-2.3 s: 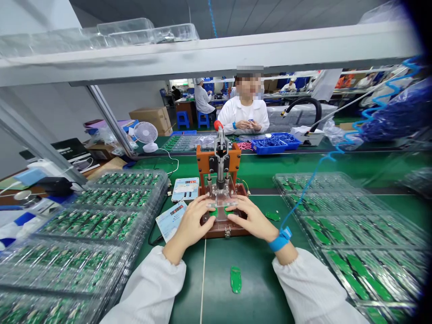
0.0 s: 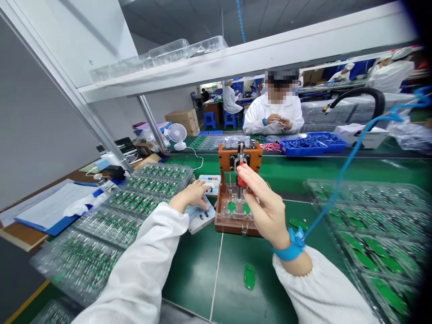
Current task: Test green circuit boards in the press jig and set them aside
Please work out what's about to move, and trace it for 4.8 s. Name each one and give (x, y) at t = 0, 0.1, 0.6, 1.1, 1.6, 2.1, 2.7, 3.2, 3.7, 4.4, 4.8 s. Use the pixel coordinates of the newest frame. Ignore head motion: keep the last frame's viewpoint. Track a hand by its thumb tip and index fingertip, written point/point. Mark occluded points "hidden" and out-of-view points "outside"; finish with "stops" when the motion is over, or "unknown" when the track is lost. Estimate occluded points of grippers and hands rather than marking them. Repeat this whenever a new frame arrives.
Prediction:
left hand: (206, 209)/(211, 187) (205, 214)/(211, 188) (206, 215)/(213, 190) (201, 218)/(208, 190) (200, 219)/(207, 190) (204, 230)/(208, 200) (156, 209)/(157, 209) (160, 209)/(157, 212) (161, 209)/(157, 211) (150, 208)/(150, 208) (154, 205)/(148, 209)
right hand: (247, 191)/(239, 173) (247, 191)/(239, 173) (246, 191)/(240, 171) (246, 192)/(239, 172) (245, 192)/(239, 172) (238, 196)/(238, 175) stops

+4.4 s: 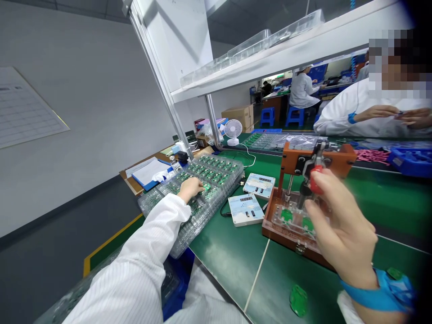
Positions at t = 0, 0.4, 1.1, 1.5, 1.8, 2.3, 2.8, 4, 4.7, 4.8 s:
bunch of green circuit boards: (201, 189) (204, 189) (205, 188) (198, 182) (198, 182) (199, 182) (198, 184) (191, 179) stops
left hand: (203, 189)/(203, 189) (206, 188)/(201, 190) (206, 188)/(207, 185) (203, 181)/(199, 177) (203, 183)/(200, 181) (202, 184)/(197, 185) (203, 185)/(199, 183) (197, 178)/(193, 179) stops

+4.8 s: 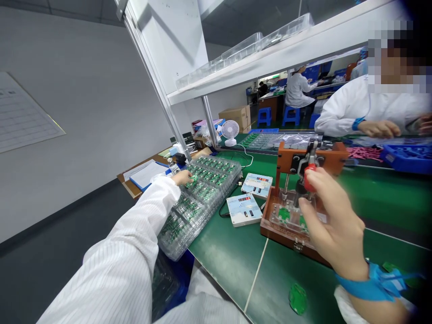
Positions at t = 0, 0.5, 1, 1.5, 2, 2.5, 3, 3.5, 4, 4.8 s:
bunch of green circuit boards: (190, 180) (190, 181) (190, 181) (190, 181) (191, 179) (288, 262) (289, 263) (291, 262) (306, 269) (304, 276)
left hand: (195, 179)/(192, 178) (196, 180)/(192, 181) (198, 178)/(194, 178) (194, 181)/(195, 177) (195, 176)/(196, 171) (291, 269)/(294, 261) (291, 262)/(298, 254) (285, 260)/(289, 248) (288, 285)/(294, 262) (274, 259)/(272, 262)
right hand: (300, 200)/(308, 176) (300, 200)/(310, 176) (300, 201)/(310, 177) (299, 200)/(309, 176) (316, 213)/(326, 180) (289, 266)/(287, 250) (300, 267)/(300, 260) (310, 269)/(312, 265) (335, 306)/(316, 288) (350, 274)/(334, 256)

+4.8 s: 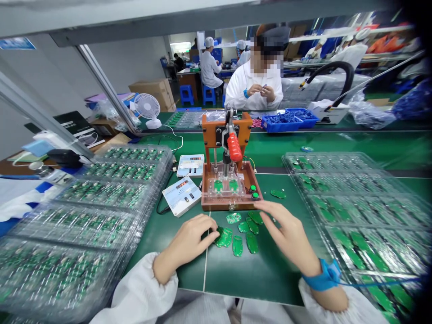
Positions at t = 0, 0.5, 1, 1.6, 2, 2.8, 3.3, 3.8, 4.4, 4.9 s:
green oval circuit board: (234, 185) (234, 185) (234, 185) (233, 186) (240, 195) (416, 246) (403, 252) hidden hidden hidden
red-handled press jig lever: (234, 148) (233, 150) (234, 74) (229, 86) stops
left hand: (218, 232)/(217, 234) (218, 222)/(204, 236) (215, 223)/(201, 235) (213, 189)/(214, 179) (214, 193)/(210, 188) unknown
right hand: (262, 213)/(253, 206) (231, 165)/(225, 140) (244, 38)/(228, 68) (236, 181)/(234, 181) (238, 193)/(237, 189) (422, 241)/(417, 238) (402, 244)/(391, 235) (366, 229)/(355, 221) (259, 233)/(247, 217) (256, 234)/(247, 220)

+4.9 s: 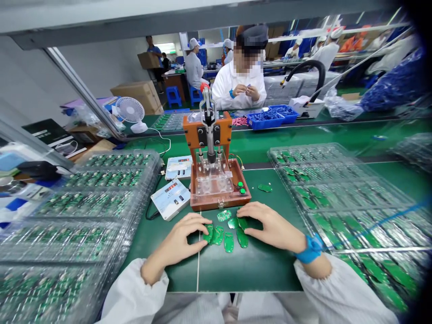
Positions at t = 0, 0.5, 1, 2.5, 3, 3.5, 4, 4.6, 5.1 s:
red-handled press jig lever: (205, 88) (205, 88) (205, 88) (178, 115) (203, 143) (209, 145) stops
green oval circuit board: (208, 234) (206, 185) stops
green oval circuit board: (242, 223) (224, 184) (222, 184) (217, 183) (217, 183) (217, 183) hidden hidden hidden
left hand: (204, 238)/(206, 236) (206, 190)/(207, 187) (206, 191)/(207, 189) (237, 229)/(237, 215) (236, 225)/(238, 216) (183, 188)/(186, 172) (182, 200)/(186, 175) (176, 204)/(178, 173) (176, 206)/(180, 175)
right hand: (245, 229)/(236, 217) (223, 189)/(218, 179) (222, 191)/(220, 183) (201, 127)/(171, 91) (209, 167)/(191, 146) (216, 166)/(196, 146) stops

